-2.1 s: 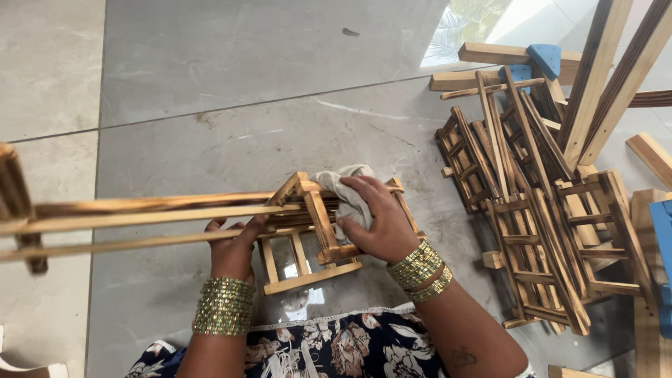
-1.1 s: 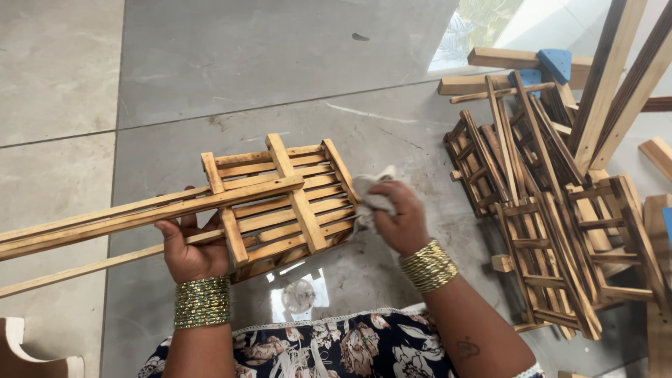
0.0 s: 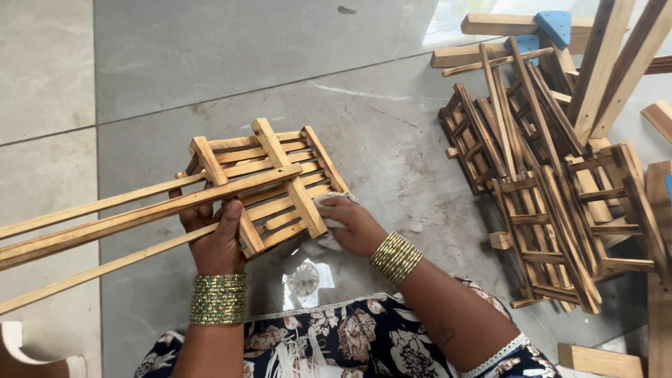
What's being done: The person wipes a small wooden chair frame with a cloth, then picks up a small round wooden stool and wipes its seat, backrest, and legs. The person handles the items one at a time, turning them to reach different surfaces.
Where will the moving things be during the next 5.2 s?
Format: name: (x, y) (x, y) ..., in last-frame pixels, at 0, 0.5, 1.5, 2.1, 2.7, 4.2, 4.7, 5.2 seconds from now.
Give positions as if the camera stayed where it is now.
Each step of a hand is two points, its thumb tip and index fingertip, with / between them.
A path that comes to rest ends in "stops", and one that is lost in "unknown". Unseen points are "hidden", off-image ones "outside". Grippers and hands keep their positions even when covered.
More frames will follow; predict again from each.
wooden slatted cart frame with long shafts: (252, 189) (269, 193) (296, 211) (327, 228) (310, 249) (304, 218) (267, 193) (268, 201)
grey wiping cloth: (332, 215) (324, 190) (373, 148) (388, 154) (320, 175) (353, 186) (333, 183) (341, 178)
left hand: (239, 207)/(181, 183) (263, 214)/(196, 182) (277, 235)/(216, 180) (311, 259)/(280, 197) (325, 261)/(303, 200) (291, 244)/(261, 186) (250, 218)/(232, 181) (247, 224)/(230, 186)
right hand: (332, 227)/(313, 212) (303, 245)/(293, 210) (376, 160)/(377, 145) (416, 156)/(410, 137) (326, 226)/(319, 214) (356, 203)/(347, 192) (328, 227)/(312, 192) (347, 186)/(357, 155)

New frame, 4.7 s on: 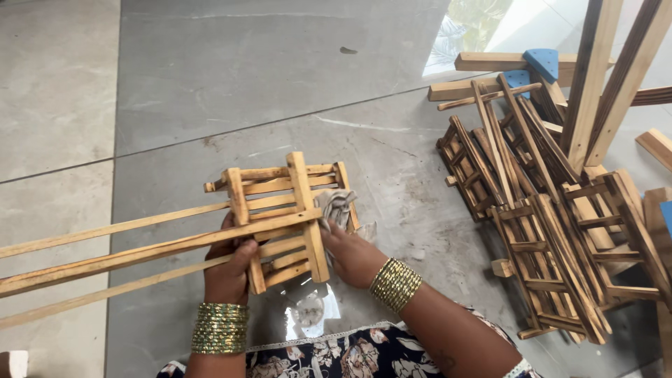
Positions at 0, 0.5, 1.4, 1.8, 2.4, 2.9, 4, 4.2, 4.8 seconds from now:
wooden slatted cart frame with long shafts: (271, 220) (272, 228) (291, 252) (289, 253) (287, 249) (249, 225) (301, 231) (285, 226) (304, 236)
grey wiping cloth: (336, 210) (343, 205) (365, 187) (398, 180) (364, 179) (332, 213) (343, 216) (320, 197) (112, 145)
left hand: (254, 245)/(238, 209) (251, 251)/(236, 214) (263, 280)/(256, 227) (256, 282)/(250, 237) (241, 270)/(227, 236) (188, 242)/(191, 233) (290, 258)/(265, 213) (316, 253)/(295, 210) (333, 243)/(318, 196)
right hand: (331, 254)/(315, 219) (349, 213)/(358, 183) (368, 210)/(360, 192) (400, 210)/(386, 187) (367, 215)/(357, 193) (325, 263)/(304, 251) (346, 243)/(335, 221) (311, 241)/(305, 206) (147, 207)/(78, 159)

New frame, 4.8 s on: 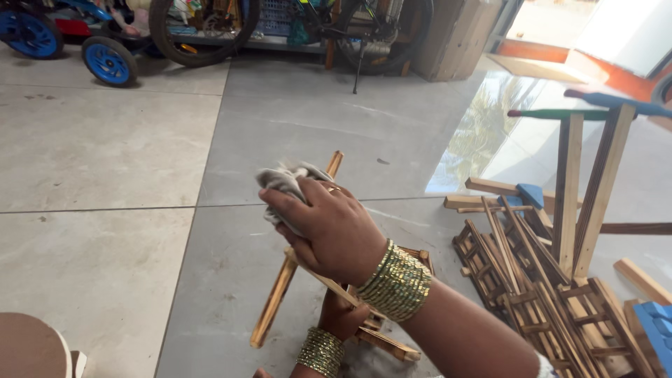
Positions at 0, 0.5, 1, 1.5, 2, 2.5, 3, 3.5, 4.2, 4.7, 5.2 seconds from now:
wooden slatted cart frame with long shafts: (341, 294) (364, 283) (364, 302) (358, 286) (358, 295) (362, 296) (376, 271) (349, 282) (358, 287) (353, 291) (344, 298)
grey wiping cloth: (286, 187) (303, 217) (298, 197) (298, 191) (303, 209) (299, 134) (298, 216) (360, 216) (416, 242) (398, 255) (379, 276)
left hand: (366, 305)/(357, 261) (373, 306)/(363, 273) (368, 305)/(359, 267) (362, 301)/(350, 270) (359, 301)/(344, 268) (367, 311)/(352, 271) (348, 288)/(348, 267) (370, 305)/(350, 266) (353, 307)/(332, 268) (338, 309)/(319, 271) (329, 314)/(310, 275)
right hand: (288, 229)/(268, 191) (314, 237)/(296, 211) (321, 243)/(304, 233) (311, 204)/(289, 182) (343, 262)/(328, 252) (328, 155)/(317, 134) (309, 273)/(305, 232) (358, 243)/(361, 206) (432, 259)/(434, 237) (428, 256)/(424, 263) (368, 304)/(364, 287)

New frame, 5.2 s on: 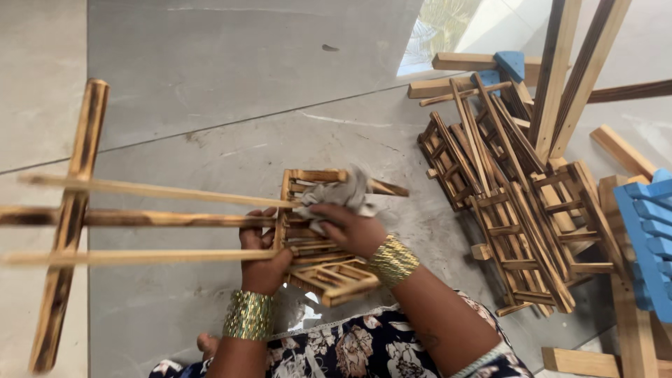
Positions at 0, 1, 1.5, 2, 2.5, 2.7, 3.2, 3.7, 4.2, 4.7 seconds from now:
wooden slatted cart frame with long shafts: (299, 231) (382, 232) (555, 162) (550, 126) (526, 135) (528, 140) (536, 131) stops
grey wiping cloth: (339, 196) (483, 296) (625, 216) (585, 146) (538, 168) (532, 175) (411, 245) (140, 322) (105, 349) (154, 315)
left hand: (287, 249)/(258, 212) (272, 231)/(278, 200) (459, 276)/(439, 242) (252, 288)/(270, 282) (205, 306)/(269, 294) (194, 312)/(268, 308) (276, 331)/(268, 300) outside outside outside
right hand: (330, 228)/(325, 211) (465, 332)/(467, 309) (585, 225)/(609, 206) (552, 156)/(566, 140) (505, 187)/(521, 173) (497, 191)/(519, 177) (403, 261)/(412, 240) (136, 319)/(145, 257) (68, 356)/(78, 329) (134, 319)/(132, 296)

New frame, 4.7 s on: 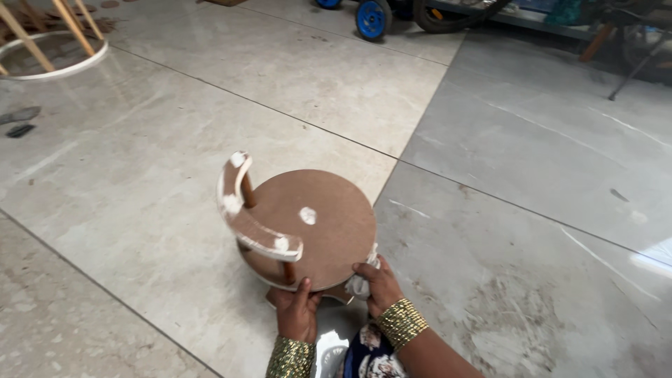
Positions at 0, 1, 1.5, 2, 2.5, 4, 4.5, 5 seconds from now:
grey wiping cloth: (362, 275) (477, 370) outside outside outside (571, 357) (550, 352) (517, 331)
round wooden stool with curved backrest: (307, 228) (527, 294) (525, 298) (546, 299) (579, 307) (555, 299) (556, 298) (548, 290)
left hand: (307, 280)/(289, 264) (448, 282)/(453, 262) (444, 260)/(451, 251) (472, 274)/(469, 264) (507, 300)/(502, 277) (483, 313)/(480, 292) (483, 312)/(476, 291) (459, 297)/(470, 295)
right hand: (356, 266)/(358, 252) (491, 354)/(511, 354) outside/(503, 357) (625, 368)/(596, 356) outside/(660, 366) outside (540, 376)/(571, 348) (525, 344)/(520, 314)

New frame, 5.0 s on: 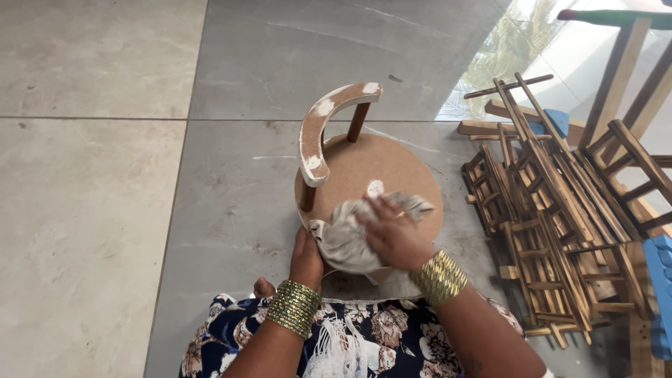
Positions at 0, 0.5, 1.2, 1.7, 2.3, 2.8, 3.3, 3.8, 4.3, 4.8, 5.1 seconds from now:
grey wiping cloth: (359, 229) (367, 168) (415, 234) (479, 221) (341, 228) (345, 192) (403, 193) (298, 223) (336, 122) (326, 210) (323, 202)
round wooden stool with curved backrest: (365, 184) (357, 203) (360, 202) (355, 203) (359, 189) (361, 202) (360, 206) (382, 206) (367, 207) (382, 201) (380, 205)
left hand: (308, 228)/(319, 220) (312, 229)/(312, 220) (302, 233)/(310, 227) (294, 235)/(299, 227) (298, 231)/(297, 216) (301, 231)/(298, 216) (308, 227)/(297, 208) (337, 255)/(319, 237) (342, 249)/(315, 228) (349, 250)/(329, 233) (343, 247)/(337, 241)
right hand: (367, 236)/(357, 213) (360, 167)/(370, 151) (442, 239)/(440, 219) (490, 229)/(483, 214) (333, 263)/(325, 231) (336, 212)/(334, 184) (406, 201)/(409, 182) (326, 235)/(311, 201) (345, 108)/(345, 89) (339, 210)/(316, 187) (334, 188)/(313, 167)

